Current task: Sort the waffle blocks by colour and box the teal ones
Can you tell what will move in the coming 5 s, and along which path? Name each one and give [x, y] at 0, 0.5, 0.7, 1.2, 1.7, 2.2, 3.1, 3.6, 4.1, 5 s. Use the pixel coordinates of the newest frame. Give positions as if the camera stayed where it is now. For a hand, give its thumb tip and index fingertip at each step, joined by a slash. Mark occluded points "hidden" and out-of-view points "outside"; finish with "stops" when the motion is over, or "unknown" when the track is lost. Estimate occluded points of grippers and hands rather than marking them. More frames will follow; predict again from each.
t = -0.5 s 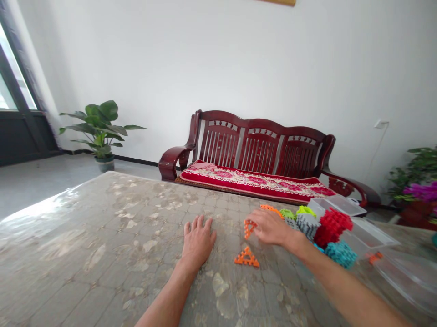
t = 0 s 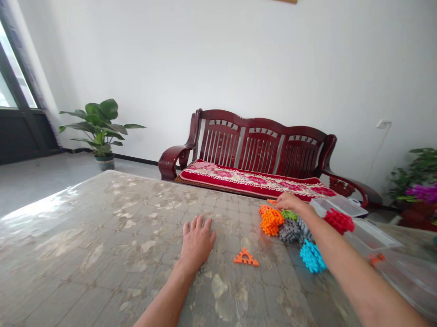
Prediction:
orange triangular waffle block: [246, 259] [246, 259] [246, 259] [244, 261] [269, 209] [273, 203] hidden hidden hidden hidden
left hand: [211, 232]/[210, 221] [210, 232]/[211, 221] [211, 232]/[210, 221] [211, 232]/[210, 220] [210, 231]/[210, 220] [210, 231]/[210, 220] [211, 231]/[210, 220] [213, 233]/[210, 220] [215, 246]/[210, 230] [216, 247]/[212, 232]

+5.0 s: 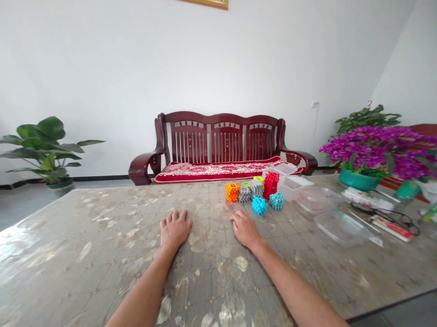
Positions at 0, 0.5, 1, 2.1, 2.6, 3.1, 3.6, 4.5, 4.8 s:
clear plastic container: [318, 202] [318, 202] [318, 202] [318, 202] [318, 202] [318, 202] [317, 200] [308, 190] [242, 213]
clear plastic lid: [319, 196] [319, 196] [319, 196] [319, 196] [319, 196] [319, 196] [319, 195] [312, 186] [243, 209]
right hand: [236, 223]/[230, 222] [236, 223]/[230, 222] [236, 222]/[230, 222] [235, 226]/[228, 225] [239, 227]/[232, 229] [290, 196]/[289, 189] [311, 204]/[307, 198] [310, 202]/[308, 197] [261, 227]/[254, 224]

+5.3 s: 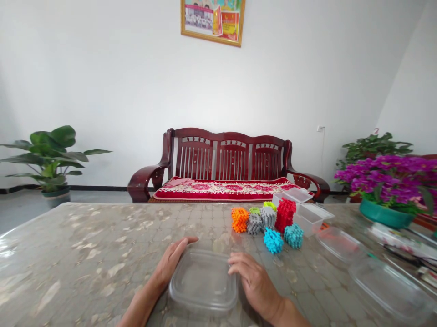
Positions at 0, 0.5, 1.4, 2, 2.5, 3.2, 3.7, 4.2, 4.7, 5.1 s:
clear plastic container: [205, 282] [205, 275] [222, 263] [220, 264] [221, 256] [221, 252] [216, 252] [211, 252] [212, 254] [217, 254]
clear plastic lid: [204, 276] [204, 268] [220, 256] [220, 257] [220, 250] [222, 238] [257, 236] [299, 285] [320, 277] [320, 277]
left hand: [187, 240]/[197, 242] [194, 242]/[202, 248] [203, 251]/[208, 241] [206, 252]/[208, 239] [207, 252]/[210, 240] [219, 260]/[205, 242] unknown
right hand: [245, 271]/[229, 278] [218, 300]/[214, 275] [244, 252]/[230, 236] [209, 298]/[211, 276] [219, 277]/[216, 286] [231, 259]/[224, 261] [284, 233]/[281, 234] [309, 248]/[307, 249] [275, 284]/[260, 281] [292, 273]/[284, 278]

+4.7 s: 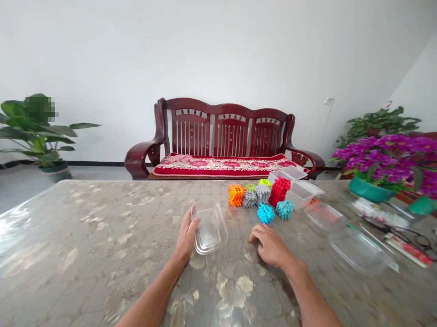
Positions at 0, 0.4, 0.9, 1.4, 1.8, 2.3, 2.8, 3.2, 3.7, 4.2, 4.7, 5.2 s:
clear plastic container: [209, 228] [214, 229] [215, 235] [219, 242] [219, 235] [222, 231] stops
left hand: [196, 219]/[194, 207] [201, 218]/[202, 207] [206, 220]/[210, 211] [213, 222]/[217, 218] [203, 213]/[212, 210] [208, 216]/[210, 207] stops
right hand: [263, 248]/[251, 246] [278, 239]/[271, 243] [281, 229]/[273, 222] [245, 242]/[230, 228] [236, 238]/[231, 236] [232, 240]/[227, 239] [230, 241]/[227, 242] [228, 242]/[227, 240] [261, 218]/[257, 212] [272, 212]/[274, 205] [271, 213]/[270, 208] [275, 211]/[271, 206]

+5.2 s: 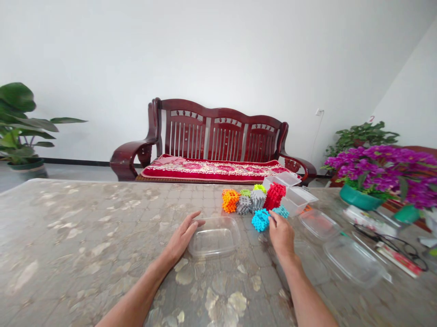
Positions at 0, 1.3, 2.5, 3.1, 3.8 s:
stack of teal waffle blocks: [261, 219] [236, 217] [208, 239] [205, 242] [204, 243]
right hand: [271, 218]/[266, 212] [238, 225]/[237, 205] [227, 243]/[215, 222] [234, 241]/[219, 228] [232, 238]/[221, 234]

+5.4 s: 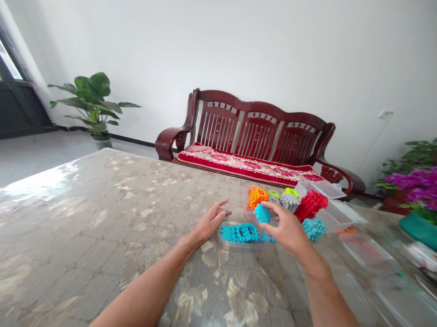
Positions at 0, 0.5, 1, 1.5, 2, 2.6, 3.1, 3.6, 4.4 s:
small stack of teal waffle blocks: [263, 214] [231, 224] [229, 232] stops
teal square frame block: [286, 233] [286, 233] [286, 233] [285, 232] [285, 228] [282, 220] [251, 230] [248, 233] hidden
left hand: [225, 211]/[227, 201] [223, 210]/[227, 201] [225, 211]/[227, 201] [225, 211]/[227, 201] [225, 211]/[227, 202] [225, 211]/[228, 202] [225, 212]/[227, 202] [225, 211]/[227, 201] [225, 242]/[222, 203]
right hand: [264, 223]/[261, 203] [236, 232]/[228, 213] [243, 228]/[236, 219] [287, 223]/[286, 218] [286, 231]/[286, 225] [282, 225]/[286, 210] [257, 240]/[245, 215] [263, 214]/[259, 208] [282, 217]/[273, 215]

